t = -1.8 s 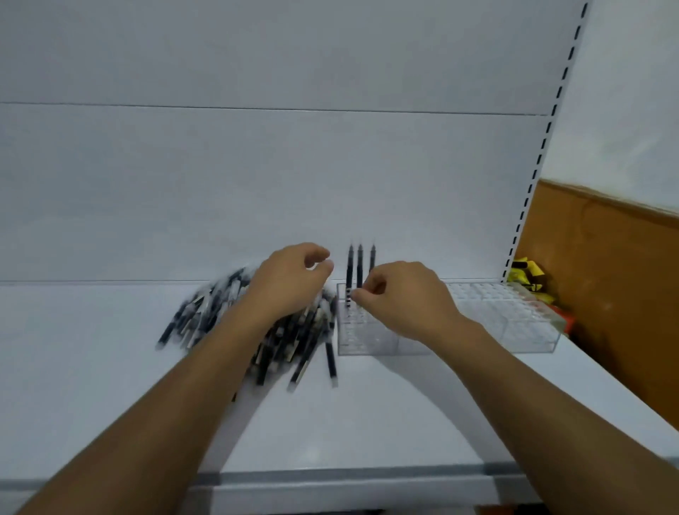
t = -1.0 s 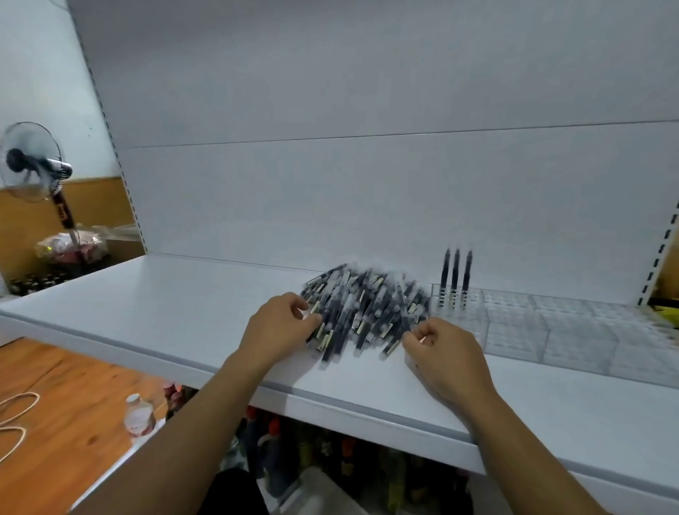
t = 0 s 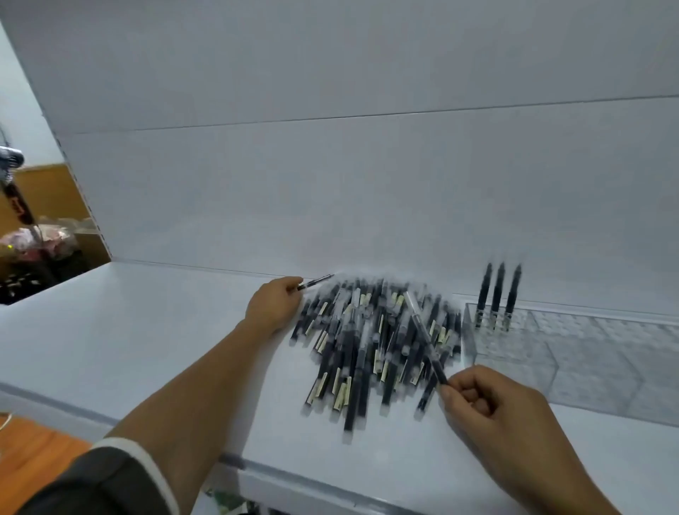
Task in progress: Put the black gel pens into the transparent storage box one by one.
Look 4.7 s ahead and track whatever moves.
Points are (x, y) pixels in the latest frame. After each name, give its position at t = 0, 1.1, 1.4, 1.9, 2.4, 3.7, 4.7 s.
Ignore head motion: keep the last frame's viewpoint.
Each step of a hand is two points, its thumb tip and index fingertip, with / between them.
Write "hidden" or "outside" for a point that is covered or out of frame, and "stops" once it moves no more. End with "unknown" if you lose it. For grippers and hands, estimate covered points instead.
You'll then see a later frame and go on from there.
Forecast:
black gel pen: (424, 334) (432, 341) (453, 319) (609, 257) (536, 283) (526, 297) (526, 297)
black gel pen: hidden hidden (359, 273) (499, 261) (514, 274) (597, 254) (542, 301)
black gel pen: (313, 282) (315, 294) (351, 259) (482, 245) (500, 257) (528, 271) (538, 272)
left hand: (295, 291)/(301, 279) (320, 304)/(310, 316) (359, 268)/(360, 281) (496, 253)/(499, 262) (514, 267)/(515, 268) (514, 274)/(530, 279) (532, 296)/(538, 275)
right hand: (437, 394)/(445, 407) (441, 392)/(442, 392) (453, 374)/(456, 365) (591, 272)/(592, 275) (526, 294)/(529, 294) (594, 246)/(590, 249) (542, 275)/(538, 275)

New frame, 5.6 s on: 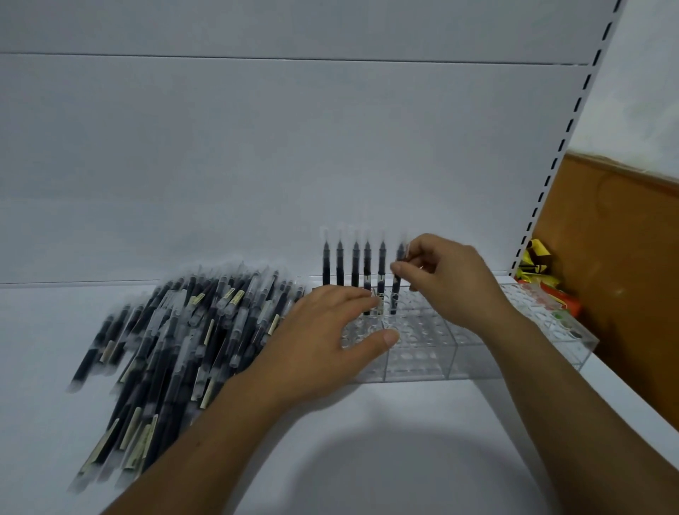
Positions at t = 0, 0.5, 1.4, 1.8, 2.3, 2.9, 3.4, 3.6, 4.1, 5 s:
black gel pen: hidden hidden hidden hidden (230, 244) (275, 199) (442, 211) (424, 240) (412, 264) (411, 272)
black gel pen: hidden hidden hidden hidden (100, 265) (252, 197) (364, 212) (391, 230) (400, 242) (415, 249)
black gel pen: hidden hidden hidden hidden (78, 298) (231, 222) (348, 245) (377, 259) (380, 271) (388, 279)
left hand: (393, 334)/(383, 291) (394, 327)/(385, 291) (99, 339)/(99, 329) (125, 331)/(94, 336) (106, 276)/(106, 276) (252, 204)/(249, 191) (365, 230)/(359, 218) (391, 246)/(385, 234) (394, 259)/(390, 244) (406, 266)/(405, 254)
right hand: (390, 259)/(402, 261) (393, 268)/(405, 266) (224, 304)/(203, 296) (201, 296)/(188, 283) (228, 248)/(226, 244) (286, 239)/(280, 221) (426, 230)/(428, 222) (413, 251)/(414, 252) (400, 272)/(407, 274) (416, 241)/(407, 252)

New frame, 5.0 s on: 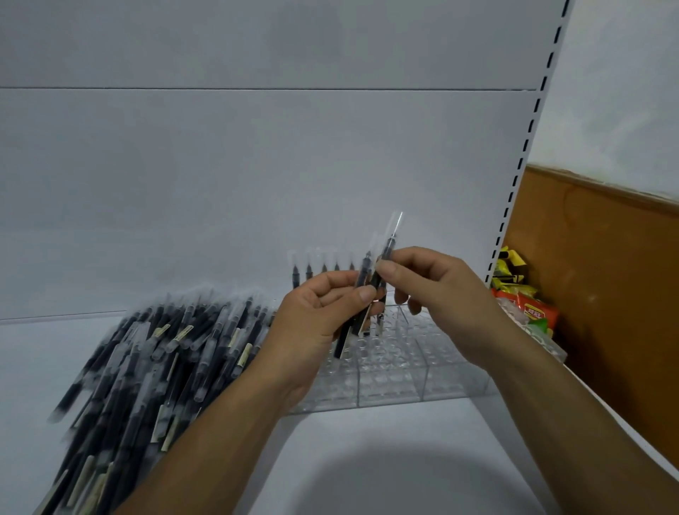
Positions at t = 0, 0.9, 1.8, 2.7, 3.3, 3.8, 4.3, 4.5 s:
black gel pen: (380, 272) (397, 292) stops
black gel pen: (352, 304) (352, 288) (420, 253) (408, 296) stops
left hand: (371, 289)/(372, 276) (360, 282)/(363, 271) (393, 298)/(391, 279) (408, 376)/(394, 308) (402, 371)/(387, 307) (125, 345)/(129, 321) (95, 349)/(94, 356) (105, 342)/(102, 353)
right hand: (380, 263)/(373, 274) (390, 282)/(396, 283) (443, 227)/(434, 235) (403, 272)/(414, 279) (410, 266)/(426, 266) (166, 358)/(182, 315) (162, 344)/(165, 350) (166, 343)/(168, 348)

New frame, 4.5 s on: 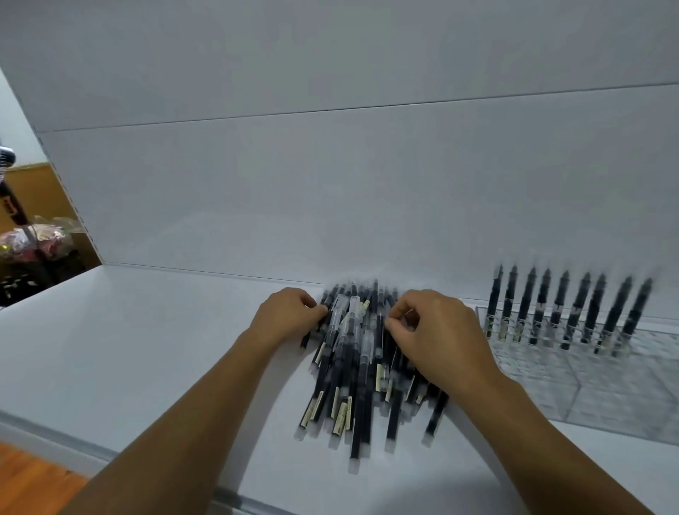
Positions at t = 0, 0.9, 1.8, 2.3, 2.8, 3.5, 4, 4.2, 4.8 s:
black gel pen: hidden hidden (466, 241) outside outside (654, 319) stops
black gel pen: hidden hidden (388, 249) (627, 269) (662, 286) (665, 293) outside outside (675, 323)
black gel pen: hidden hidden (383, 238) (649, 261) outside (674, 295) outside outside outside
left hand: (324, 305)/(319, 313) (342, 320)/(317, 334) (389, 240)/(394, 252) (634, 259)/(648, 272) outside (677, 295)/(677, 288) (643, 271)/(678, 290) (650, 276)/outside (655, 289)/outside
right hand: (386, 314)/(387, 319) (412, 312)/(403, 305) (462, 263)/(464, 261) outside (667, 293)/(675, 292) outside outside outside outside

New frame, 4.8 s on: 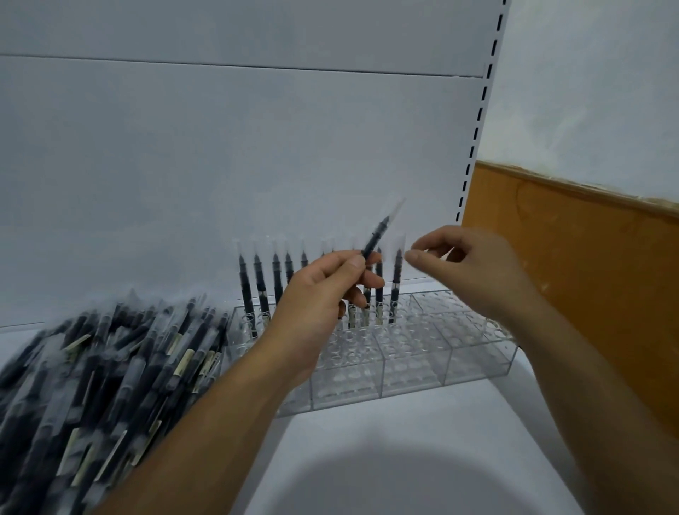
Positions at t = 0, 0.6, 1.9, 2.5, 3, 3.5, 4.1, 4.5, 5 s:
black gel pen: (366, 253) (439, 227) (408, 277) stops
black gel pen: hidden hidden hidden hidden (102, 481) (97, 471) (71, 417) (206, 325) (442, 232)
black gel pen: hidden hidden hidden hidden hidden hidden outside (130, 240) (366, 254)
black gel pen: hidden hidden hidden hidden hidden hidden outside (144, 325) (376, 326)
left hand: (360, 257)/(381, 258) (418, 303)/(412, 257) (317, 336)/(316, 280) outside (58, 374)/(20, 382) (42, 396)/(18, 396) (9, 323)/(14, 328) (135, 232)/(146, 228) (370, 254)/(373, 249)
right hand: (404, 252)/(410, 250) (456, 200)/(445, 210) (372, 286)/(378, 286) (68, 366)/(110, 340) (77, 387)/(102, 376) (50, 414)/(88, 395) (75, 344)/(90, 317) (218, 281)/(228, 267) (439, 208)/(449, 199)

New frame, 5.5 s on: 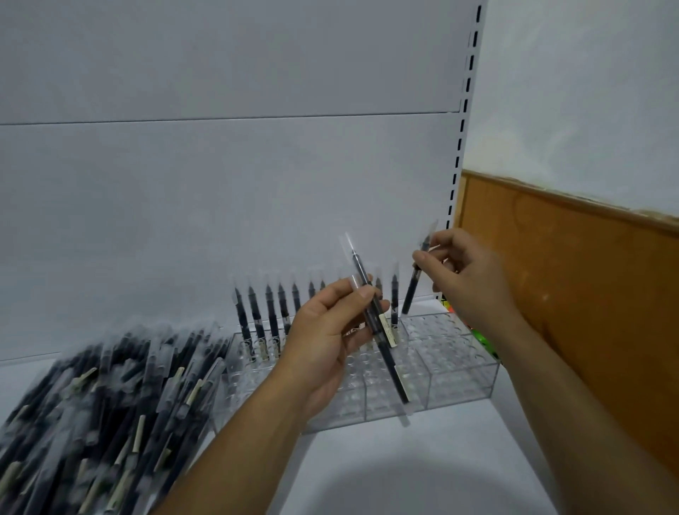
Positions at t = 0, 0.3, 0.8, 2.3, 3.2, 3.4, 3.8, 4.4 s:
black gel pen: (417, 274) (412, 295) (407, 304) (413, 308) stops
black gel pen: (370, 290) (369, 292) (382, 304) (424, 296) (420, 305) stops
black gel pen: (383, 348) (383, 350) (384, 364) (388, 362) (407, 313) (445, 271) (435, 294) (430, 304)
left hand: (370, 290)/(375, 283) (369, 294)/(374, 286) (381, 302)/(386, 294) (384, 302)/(389, 291) (394, 261)/(396, 253) (403, 315)/(401, 294) (398, 385)/(404, 338) (397, 384)/(400, 341)
right hand: (417, 252)/(423, 241) (405, 279)/(414, 272) (402, 297)/(409, 281) (418, 282)/(420, 287) (399, 312)/(399, 317) (440, 269)/(435, 275) (428, 291)/(435, 291) (422, 302)/(436, 306)

